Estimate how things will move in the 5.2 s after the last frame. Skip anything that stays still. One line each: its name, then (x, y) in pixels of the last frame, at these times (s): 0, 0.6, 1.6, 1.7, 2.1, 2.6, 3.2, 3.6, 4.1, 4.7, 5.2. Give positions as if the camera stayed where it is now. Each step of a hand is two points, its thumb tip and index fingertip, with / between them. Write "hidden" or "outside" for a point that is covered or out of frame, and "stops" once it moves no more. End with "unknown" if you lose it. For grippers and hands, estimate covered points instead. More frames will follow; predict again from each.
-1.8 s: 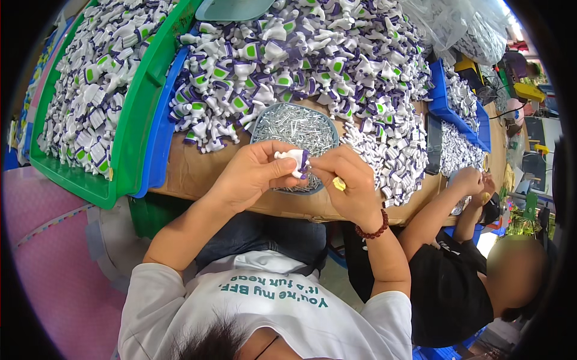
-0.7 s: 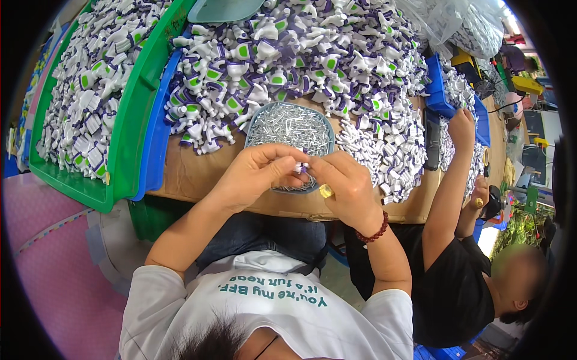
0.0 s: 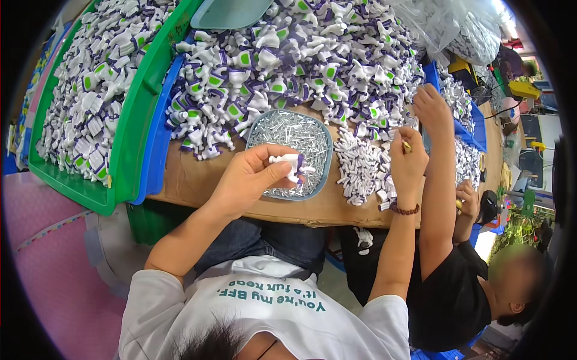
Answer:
white and purple toy figure body: (289, 164) (289, 168) (288, 172) (288, 172) (296, 172) (286, 177) (283, 192) (246, 131) hidden hidden hidden
yellow-handled hand tool: (406, 145) (352, 169) (337, 179) (336, 178) (336, 165) (293, 195) (290, 200) (308, 179) (304, 174) (301, 170) (303, 168)
left hand: (288, 166)/(297, 157) (285, 165)/(296, 160) (292, 181)/(292, 168) (293, 180)/(292, 167) (291, 178)/(296, 171) (283, 164)/(293, 184) (284, 187)/(287, 191) (223, 118)/(249, 122) (222, 94)/(226, 79) (257, 104)/(260, 96) (255, 121)/(261, 93)
right hand: (393, 137)/(395, 135) (321, 162)/(315, 140) (311, 174)/(308, 165) (310, 173)/(308, 164) (326, 171)/(319, 130) (289, 207)/(288, 158) (287, 207)/(280, 173) (302, 187)/(295, 160) (318, 176)/(316, 166) (305, 175)/(304, 169) (305, 175)/(304, 167)

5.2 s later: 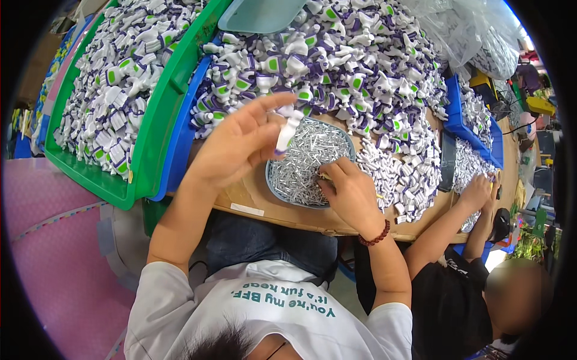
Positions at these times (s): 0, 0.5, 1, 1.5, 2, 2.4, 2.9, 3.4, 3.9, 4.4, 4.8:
yellow-handled hand tool: (325, 176) (348, 174) (357, 185) (339, 198) (349, 196) (377, 167) (382, 181) (356, 197) (327, 257) (359, 236) (384, 217)
white and purple toy figure body: (287, 133) (284, 189) (289, 178) (301, 186) (303, 187) (298, 175) (312, 181) (315, 186) (309, 217) (314, 238) (310, 231)
left hand: (282, 129)/(288, 100) (289, 198)/(294, 173) (297, 186)/(306, 169) (303, 191)/(303, 179) (311, 197)/(316, 180) (297, 180)/(307, 164) (310, 183)/(315, 174) (311, 186)/(318, 180) (303, 214)/(312, 210) (314, 240)/(317, 229) (307, 235)/(310, 221)
right hand: (326, 184)/(326, 176) (335, 182)/(338, 169) (335, 188)/(332, 184) (319, 200)/(319, 192) (317, 194)/(325, 178) (382, 170)/(381, 163) (359, 185)/(362, 170) (336, 194)/(334, 185) (331, 241)/(327, 230) (402, 182)/(402, 175) (403, 169)/(403, 165)

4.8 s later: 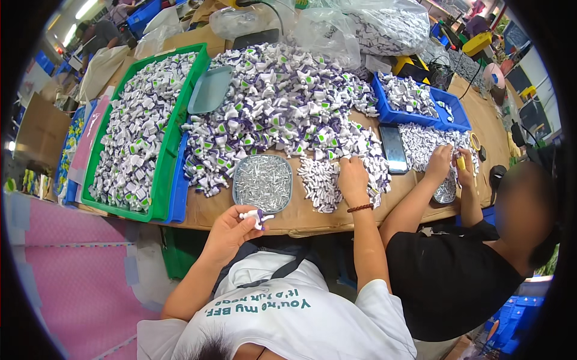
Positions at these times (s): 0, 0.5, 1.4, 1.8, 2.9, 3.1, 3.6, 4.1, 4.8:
yellow-handled hand tool: (307, 198) (325, 175) (310, 159) (308, 151) (281, 195) (284, 197) (265, 195) (258, 197) (255, 206)
white and purple toy figure body: (253, 217) (257, 221) (269, 173) (268, 165) (263, 203) (270, 208) (243, 185) (253, 187) (251, 200)
small white plastic toy leg: (268, 217) (271, 219) (279, 173) (281, 166) hidden hidden hidden hidden hidden
small white plastic toy leg: hidden (300, 165) (284, 163) (283, 156) hidden hidden hidden hidden hidden
left hand: (250, 218)/(253, 211) (254, 222)/(256, 215) (266, 172)/(272, 170) (264, 164)/(271, 163) (264, 210)/(260, 208) (269, 213)/(264, 214) (238, 172)/(251, 184) (247, 177)/(260, 188) (243, 192)/(256, 201)
right hand: (346, 169)/(345, 166) (306, 169)/(302, 159) (287, 169)/(285, 162) (287, 159)/(285, 155) (272, 201)/(269, 196) (273, 202)/(272, 200) (266, 200)/(260, 175) (255, 205)/(252, 177) (255, 213)/(245, 190)

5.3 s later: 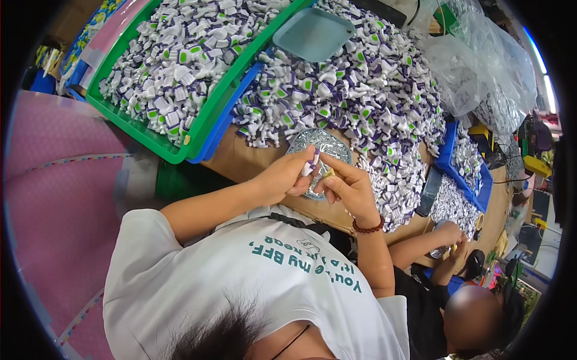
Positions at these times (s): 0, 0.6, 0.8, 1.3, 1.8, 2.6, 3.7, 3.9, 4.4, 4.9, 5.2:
yellow-handled hand tool: (328, 174) (316, 194) (309, 187) (348, 176) (342, 181) (341, 177) (326, 183) (348, 182) (323, 182) (313, 186) (308, 180)
white and purple toy figure body: (311, 163) (313, 185) (308, 178) (321, 171) (321, 186) (319, 170) (313, 160) (309, 157) (314, 173) (304, 183) (299, 178)
left hand: (308, 147)/(317, 176) (314, 177)/(316, 191) (306, 170)/(313, 184) (323, 181)/(316, 179) (319, 192)/(307, 190) (315, 175)/(318, 166) (323, 163)/(323, 163) (313, 153)/(317, 158) (318, 151)/(323, 170) (308, 163)/(306, 180) (306, 160)/(305, 171)
right hand: (324, 181)/(320, 156) (310, 200)/(311, 169) (304, 194)/(305, 164) (332, 179)/(333, 165) (326, 183)/(328, 180) (325, 176)/(326, 169) (322, 181)/(323, 160) (334, 183)/(340, 151) (317, 190)/(324, 156) (317, 192)/(313, 174) (312, 188)/(309, 170)

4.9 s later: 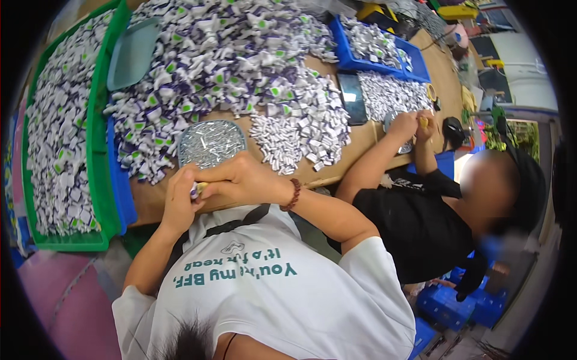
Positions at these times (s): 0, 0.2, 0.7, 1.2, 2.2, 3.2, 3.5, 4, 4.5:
yellow-handled hand tool: (201, 187) (197, 183) (235, 153) (233, 157) (236, 159) (230, 156) (225, 148) (223, 147) (225, 142)
white and purple toy figure body: (195, 190) (191, 187) (211, 165) (213, 165) (205, 168) (207, 162) (197, 160) (198, 157) (198, 164)
left hand: (186, 169)/(200, 183) (185, 167)/(195, 175) (219, 174)/(214, 151) (216, 177)/(212, 150) (209, 174)/(213, 160) (204, 172)/(205, 155) (202, 169)/(201, 153) (203, 171)/(199, 156) (202, 177)/(189, 149)
right hand: (208, 190)/(194, 177) (205, 188)/(192, 175) (228, 168)/(219, 145) (226, 166)/(218, 155) (220, 169)/(218, 161) (210, 165)/(212, 164) (204, 158)/(207, 157) (202, 156)/(206, 156) (201, 154)/(204, 154)

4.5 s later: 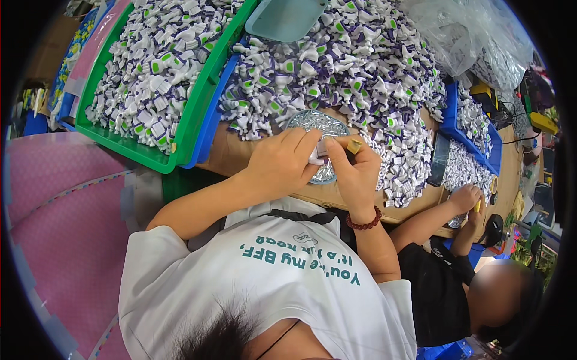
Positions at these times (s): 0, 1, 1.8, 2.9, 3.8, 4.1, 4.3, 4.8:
yellow-handled hand tool: (354, 146) (354, 154) (420, 161) (381, 177) (367, 153) (349, 173) (350, 164) (329, 147)
white and purple toy figure body: (318, 150) (314, 149) (322, 160) (330, 179) (328, 148) (327, 154) (326, 153) (312, 133)
left hand: (312, 163)/(320, 133) (319, 160)/(326, 141) (322, 166)/(321, 158) (333, 190)/(331, 179) (330, 157)/(333, 152) (323, 164)/(318, 159) (324, 164)/(318, 159) (309, 119)/(321, 135)
right hand: (329, 144)/(328, 145) (330, 152)/(330, 147) (407, 151)/(382, 144) (430, 179)/(381, 184) (342, 159)/(345, 143) (340, 163)/(337, 151) (338, 162)/(335, 152) (333, 154)/(331, 143)

